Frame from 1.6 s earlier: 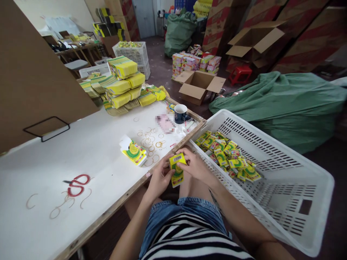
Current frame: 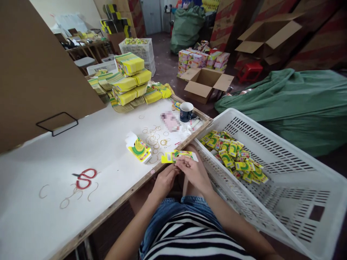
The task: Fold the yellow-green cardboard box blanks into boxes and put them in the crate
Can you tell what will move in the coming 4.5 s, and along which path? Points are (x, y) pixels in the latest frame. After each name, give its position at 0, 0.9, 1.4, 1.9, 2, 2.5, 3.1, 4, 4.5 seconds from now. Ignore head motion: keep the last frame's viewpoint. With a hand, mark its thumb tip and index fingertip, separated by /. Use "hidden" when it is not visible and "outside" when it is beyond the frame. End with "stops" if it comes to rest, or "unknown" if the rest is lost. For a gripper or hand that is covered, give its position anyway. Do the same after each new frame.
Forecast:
yellow-green cardboard box: (179, 157) (184, 143) (182, 165) (176, 165) (176, 164) (179, 164) (187, 177) (187, 169) (200, 153)
left hand: (176, 174)/(183, 171) (178, 159)/(177, 152) (178, 167)/(184, 158) (173, 159)/(175, 152) (171, 158)/(174, 152) (179, 166)/(177, 157) (185, 176)/(181, 168) (186, 170)/(182, 156) (175, 162)/(170, 149)
right hand: (177, 161)/(176, 161) (190, 148)/(187, 143) (183, 159)/(176, 163) (177, 166)/(175, 161) (176, 166)/(175, 166) (186, 161)/(184, 154) (189, 165)/(189, 169) (188, 166)/(185, 155) (204, 151)/(204, 148)

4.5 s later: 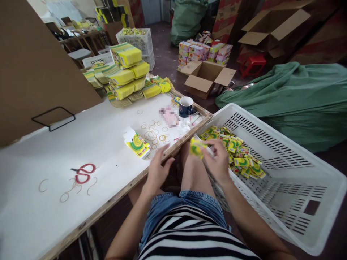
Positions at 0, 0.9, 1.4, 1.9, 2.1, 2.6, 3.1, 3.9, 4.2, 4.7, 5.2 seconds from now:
yellow-green cardboard box: (137, 144) (171, 157) (172, 161) (174, 160) (175, 162) (180, 171) (180, 168) hidden hidden hidden hidden
left hand: (172, 158)/(168, 145) (162, 163)/(159, 150) (169, 168)/(175, 156) (171, 160)/(166, 150) (173, 164)/(164, 148) (179, 173)/(171, 150) (180, 169)/(177, 154) (142, 152)/(141, 147) (142, 155)/(143, 151) (141, 156)/(141, 150) (132, 153)/(137, 152)
right hand: (202, 147)/(202, 144) (178, 158)/(180, 155) (174, 165)/(175, 160) (176, 161)/(179, 163) (179, 161)/(181, 147) (183, 156)/(180, 157) (183, 162)/(180, 154) (196, 150)/(195, 147) (180, 155)/(177, 156) (172, 159)/(171, 162) (168, 160)/(166, 165)

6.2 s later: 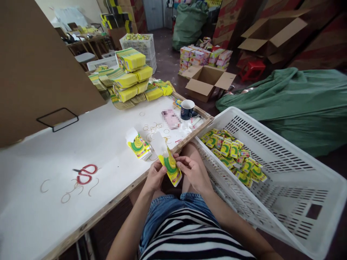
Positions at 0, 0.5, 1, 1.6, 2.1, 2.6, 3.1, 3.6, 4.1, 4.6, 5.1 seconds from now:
yellow-green cardboard box: (170, 165) (175, 162) (182, 176) (182, 168) (184, 169) hidden hidden hidden hidden hidden hidden
yellow-green cardboard box: (139, 145) (139, 145) (139, 145) (139, 145) (139, 145) (139, 145) (138, 146) (135, 144) (173, 161) (173, 163) (180, 164)
left hand: (167, 168)/(173, 160) (173, 162)/(162, 149) (179, 173)/(175, 161) (180, 168)/(179, 155) (183, 167)/(179, 155) (145, 158)/(142, 149) (139, 156)/(142, 154) (133, 150)/(139, 148) (165, 170)/(160, 153) (168, 164)/(177, 159) (176, 164)/(182, 158)
right hand: (176, 163)/(175, 161) (178, 164)/(179, 155) (184, 162)/(183, 166) (183, 165)/(181, 154) (186, 159)/(181, 152) (202, 151)/(198, 148) (186, 158)/(183, 157) (182, 161)/(177, 161) (178, 162)/(177, 157) (178, 163)/(174, 160) (182, 165)/(176, 164)

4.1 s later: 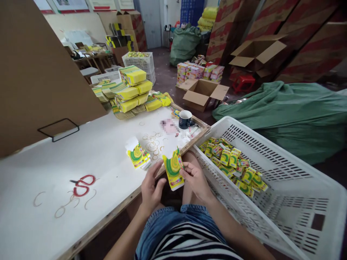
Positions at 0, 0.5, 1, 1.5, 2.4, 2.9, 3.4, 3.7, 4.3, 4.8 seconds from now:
yellow-green cardboard box: (174, 169) (174, 171) (180, 172) (182, 168) (187, 173) (189, 177) hidden hidden hidden hidden
yellow-green cardboard box: (138, 155) (138, 155) (138, 155) (138, 155) (138, 155) (138, 155) (138, 155) (139, 155) (174, 161) (176, 169)
left hand: (165, 178)/(161, 162) (169, 172)/(178, 168) (177, 172)/(183, 167) (180, 172)/(170, 156) (185, 176)/(182, 164) (186, 178)/(183, 163) (136, 170)/(139, 157) (137, 171)/(141, 162) (167, 182)/(176, 177) (172, 171)/(176, 167)
right hand: (178, 171)/(177, 166) (179, 172)/(174, 169) (182, 173)/(177, 173) (185, 170)/(184, 162) (188, 170)/(184, 162) (188, 167)/(184, 163) (205, 161)/(203, 158) (166, 196)/(158, 175) (181, 165)/(178, 165) (181, 169)/(181, 168)

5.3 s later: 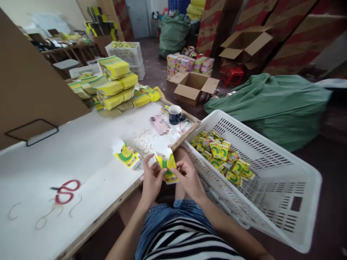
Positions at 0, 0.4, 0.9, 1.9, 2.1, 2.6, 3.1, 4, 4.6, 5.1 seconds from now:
yellow-green cardboard box: (168, 166) (171, 176) (174, 178) (172, 177) (205, 153) hidden hidden hidden hidden hidden
yellow-green cardboard box: (126, 154) (126, 154) (126, 154) (126, 154) (126, 154) (125, 158) (166, 183) (168, 194) (162, 189) (165, 178)
left hand: (167, 168)/(155, 156) (169, 176)/(165, 162) (173, 180)/(165, 159) (171, 176)/(168, 162) (147, 169)/(133, 155) (133, 167)/(132, 165) (154, 201)/(147, 176) (163, 200)/(167, 173) (160, 187)/(163, 176) (164, 176)/(163, 169)
right hand: (172, 170)/(174, 169) (175, 173)/(172, 158) (178, 166)/(175, 161) (179, 166)/(172, 160) (196, 155)/(201, 143) (171, 171)/(169, 167) (166, 182)/(163, 179) (167, 179)/(161, 180) (165, 183)/(162, 177) (169, 178)/(169, 180)

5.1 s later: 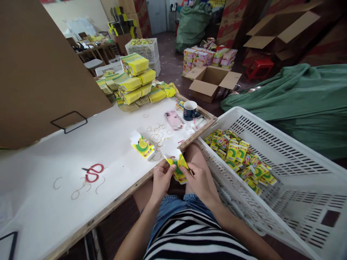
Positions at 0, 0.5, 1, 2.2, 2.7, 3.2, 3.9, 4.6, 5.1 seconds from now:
yellow-green cardboard box: (178, 166) (179, 164) (184, 180) (180, 173) (181, 175) hidden hidden hidden hidden
left hand: (177, 165)/(176, 159) (179, 164)/(172, 157) (183, 179)/(178, 167) (178, 171)/(179, 159) (180, 171)/(176, 159) (151, 158)/(148, 150) (146, 161)/(148, 156) (146, 162)/(148, 157) (141, 162)/(141, 158)
right hand: (181, 167)/(181, 170) (182, 167)/(182, 167) (187, 167)/(183, 168) (182, 168)/(178, 157) (183, 161)/(178, 157) (206, 150)/(205, 146) (177, 163)/(174, 165) (150, 154)/(147, 146) (155, 151)/(154, 150)

